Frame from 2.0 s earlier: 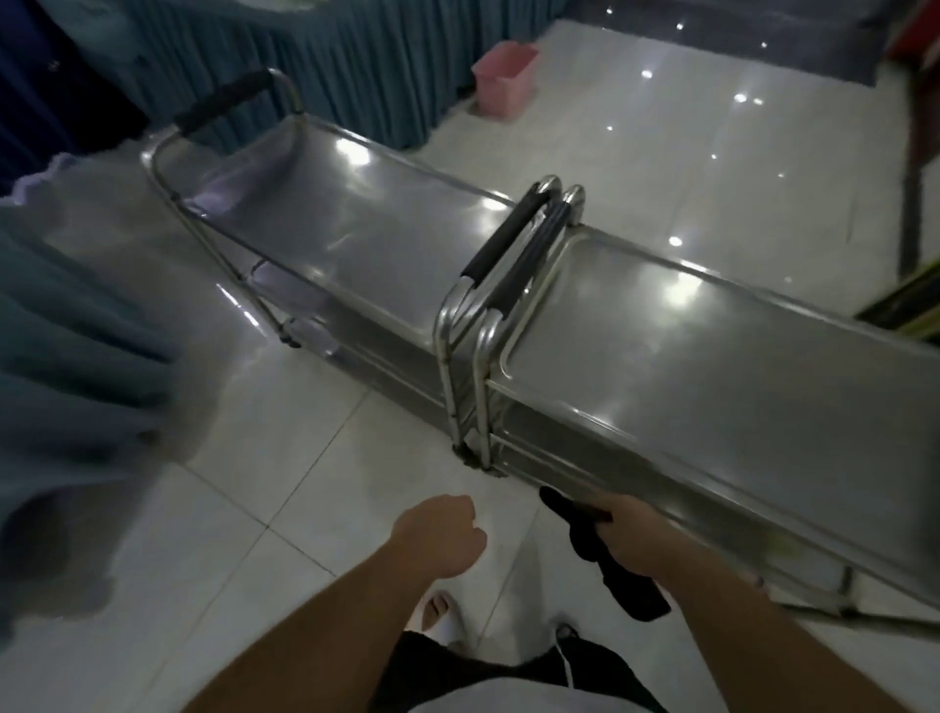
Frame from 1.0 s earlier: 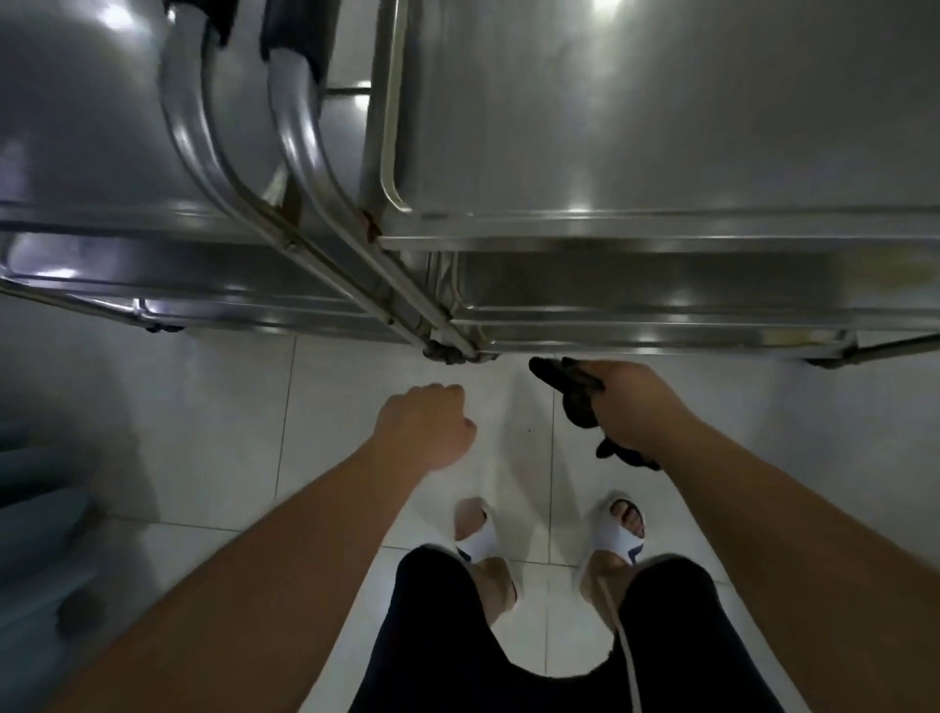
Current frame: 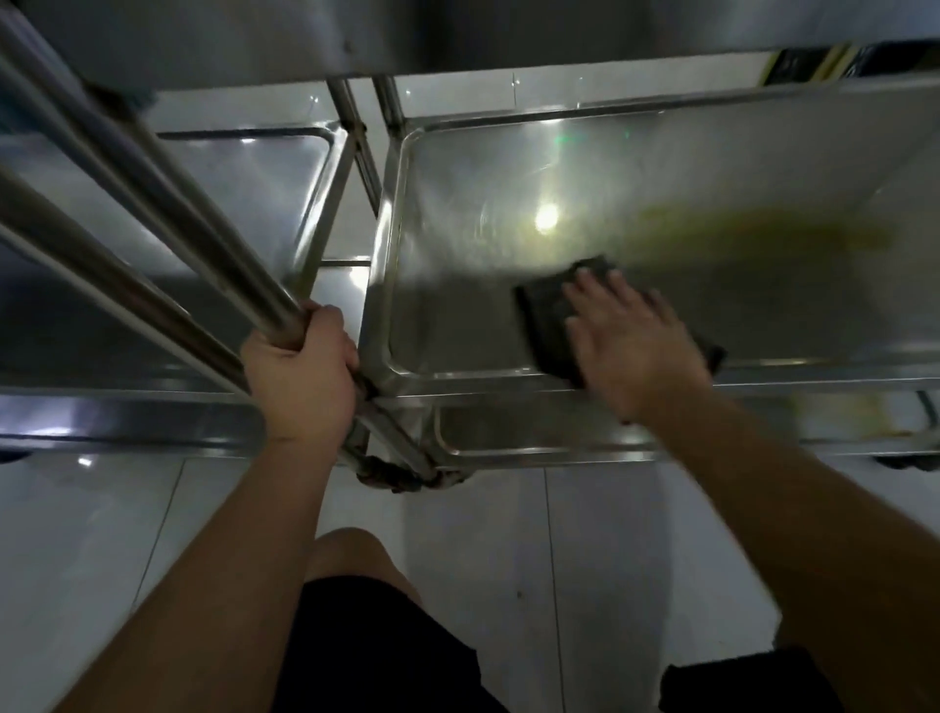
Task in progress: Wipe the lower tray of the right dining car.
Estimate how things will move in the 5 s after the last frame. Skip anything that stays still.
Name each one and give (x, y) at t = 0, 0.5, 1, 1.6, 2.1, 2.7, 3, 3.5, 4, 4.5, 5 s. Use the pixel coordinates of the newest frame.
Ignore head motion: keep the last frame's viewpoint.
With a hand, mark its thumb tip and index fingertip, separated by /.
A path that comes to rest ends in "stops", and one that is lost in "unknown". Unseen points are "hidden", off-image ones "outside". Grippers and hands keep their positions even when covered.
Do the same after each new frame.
dark grey cleaning cloth: (587, 323) (424, 311) (764, 213) (505, 212) (504, 186) (574, 333) (640, 330) (726, 316) outside (689, 218) (770, 152)
left hand: (332, 319)/(337, 350) (328, 320)/(333, 342) (332, 317)/(337, 340) (331, 321)/(333, 342) (332, 316)/(340, 341) (327, 323)/(353, 347) (365, 393)/(359, 424) (628, 299)/(599, 273) (646, 306)/(609, 256) (648, 311)/(604, 259) (653, 316)/(611, 256)
right hand: (577, 315)/(570, 283) (386, 316)/(392, 275) (748, 220)/(776, 214) (491, 223)/(486, 220) (468, 194)/(472, 177) (547, 348)/(527, 309) (621, 337)/(591, 305) (697, 328)/(679, 284) outside (682, 223)/(676, 177) (761, 160)/(777, 123)

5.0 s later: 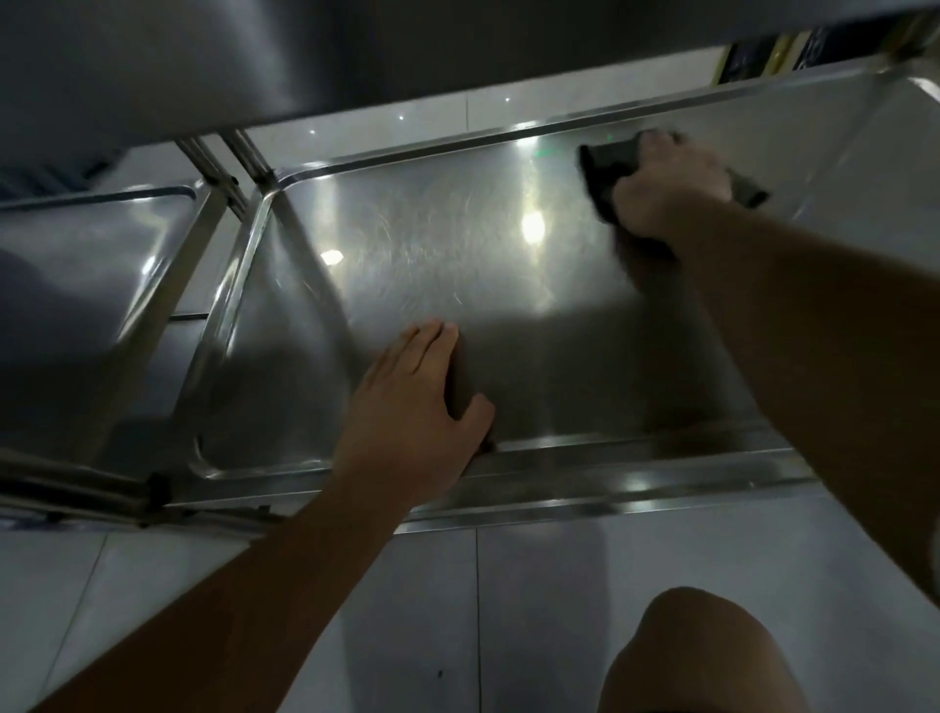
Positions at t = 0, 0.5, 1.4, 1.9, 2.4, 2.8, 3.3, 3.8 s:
dark grey cleaning cloth: (646, 179) (667, 299) (839, 354) (837, 347) (891, 272) (783, 216) (912, 324) outside
left hand: (482, 390)/(447, 317) (463, 385)/(427, 313) (480, 380)/(465, 338) (692, 372)/(644, 308) (709, 392)/(649, 306) stops
right hand: (631, 190)/(654, 146) (639, 305)/(635, 242) (802, 349)/(801, 278) (809, 348)/(808, 273) (862, 268)/(897, 205) (767, 221)/(762, 167) (876, 318)/(893, 252) outside

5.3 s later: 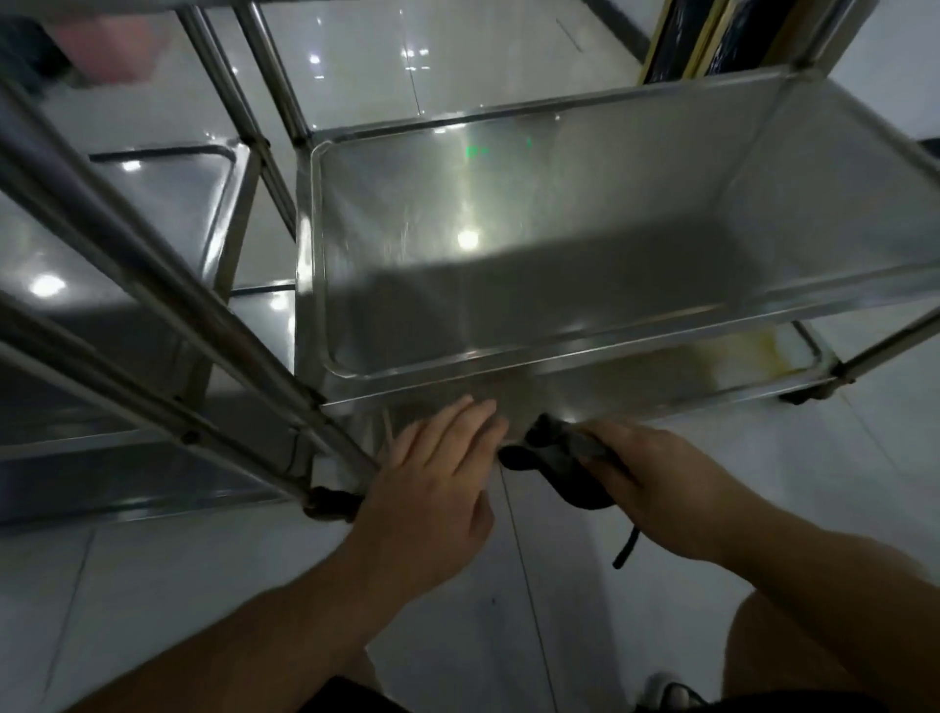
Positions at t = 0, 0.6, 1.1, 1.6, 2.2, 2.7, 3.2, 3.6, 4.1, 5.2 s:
dark grey cleaning cloth: (570, 463) (550, 432) (488, 411) (466, 417) (419, 451) (594, 399) (410, 411) (583, 360) (395, 400) (584, 433)
left hand: (475, 496)/(493, 421) (466, 491)/(462, 440) (422, 546)/(407, 507) (391, 475)/(373, 466) (375, 453)/(369, 464) stops
right hand: (580, 449)/(564, 449) (552, 415)/(555, 423) (489, 399)/(492, 401) (469, 404)/(471, 402) (395, 459)/(381, 425) (577, 391)/(591, 367) (402, 411)/(390, 385) (575, 357)/(589, 337) (381, 401)/(373, 377) (588, 438)/(561, 417)

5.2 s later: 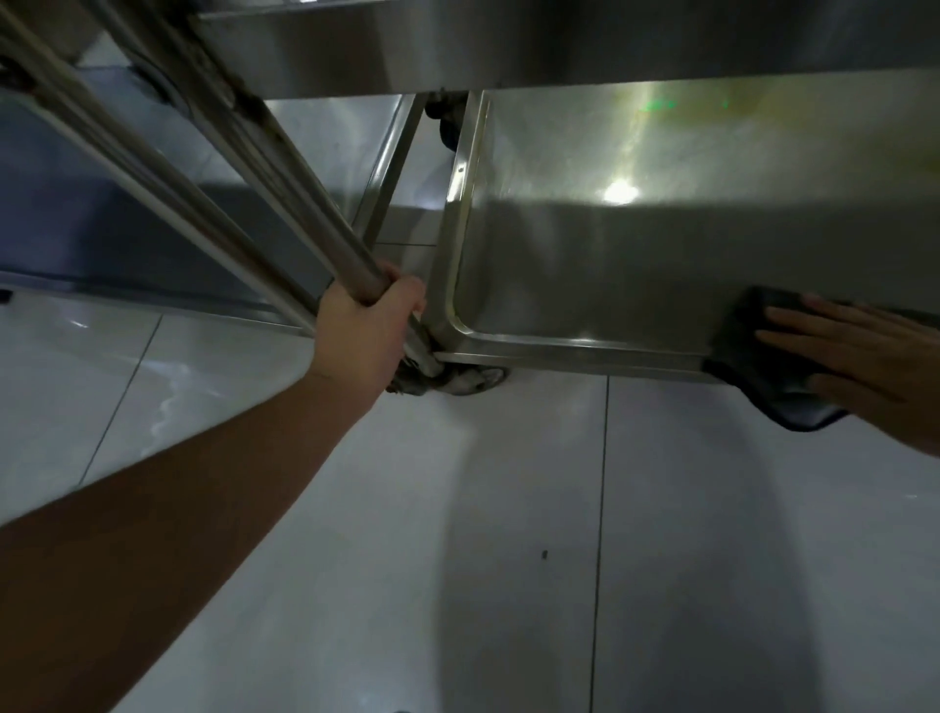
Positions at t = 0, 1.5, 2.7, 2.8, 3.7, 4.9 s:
dark grey cleaning cloth: (793, 357) outside (770, 250) (879, 235) outside (808, 362)
left hand: (418, 289)/(410, 297) (728, 307)/(699, 252) (735, 302)/(691, 256) (734, 304)/(693, 254) (720, 309)/(688, 257) (487, 370)/(475, 313)
right hand: (798, 368)/(755, 321) outside (751, 256)/(733, 214) (861, 232)/(852, 187) outside (797, 388)/(769, 313)

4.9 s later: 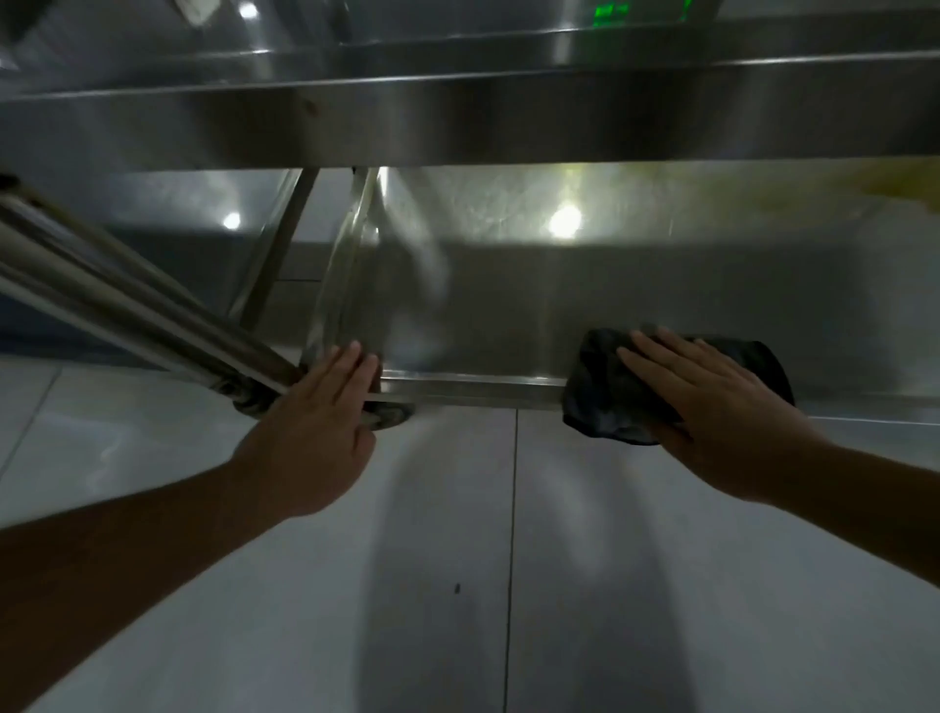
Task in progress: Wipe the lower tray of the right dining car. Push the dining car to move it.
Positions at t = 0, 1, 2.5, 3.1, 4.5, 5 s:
dark grey cleaning cloth: (654, 385) (586, 564) hidden hidden hidden hidden
left hand: (368, 409)/(360, 352) (342, 614)/(354, 496) unknown
right hand: (643, 411)/(622, 341) (634, 590)/(565, 524) unknown

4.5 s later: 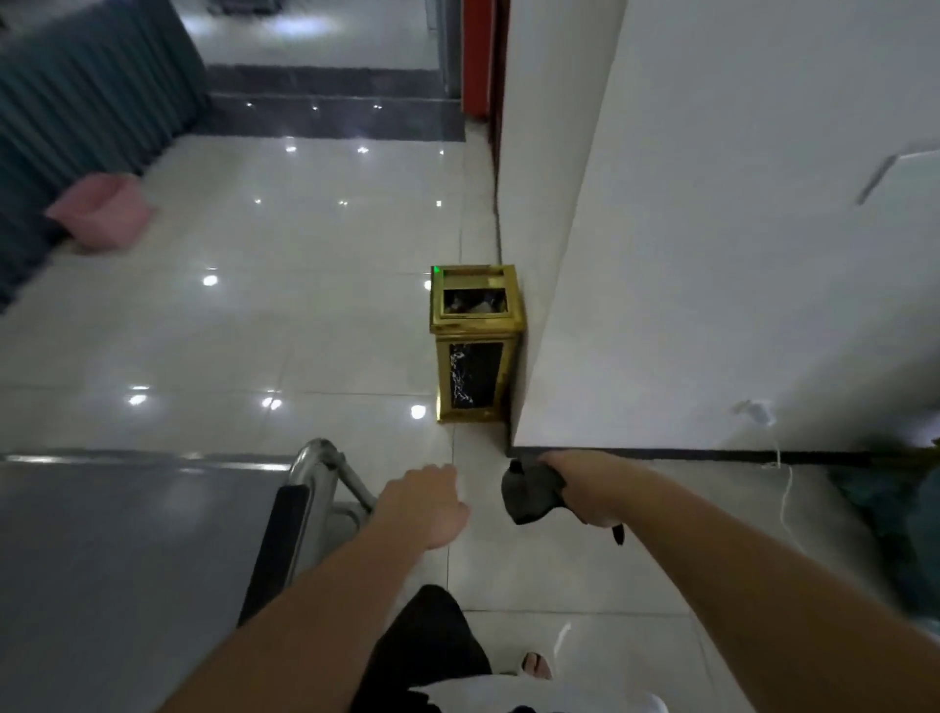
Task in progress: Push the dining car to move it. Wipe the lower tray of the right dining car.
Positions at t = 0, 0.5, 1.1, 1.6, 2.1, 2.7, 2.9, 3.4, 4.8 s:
dark grey cleaning cloth: (538, 491) (469, 353) (362, 260) (240, 269) (104, 295) (96, 354) (135, 349) (268, 400) (360, 555)
left hand: (461, 501)/(451, 476) (394, 366)/(382, 362) (302, 295)/(286, 300) (192, 318)/(174, 336) (61, 349)/(57, 372) (164, 359)/(175, 385) (218, 348)/(232, 372) (318, 391)/(328, 410) (380, 516)/(387, 520)
right hand: (563, 498)/(537, 481) (485, 348)/(469, 346) (373, 248)/(364, 253) (238, 259)/(238, 269) (93, 287)/(100, 300) (80, 350)/(94, 362) (118, 348)/(135, 354) (254, 400)/(266, 406) (346, 550)/(353, 571)

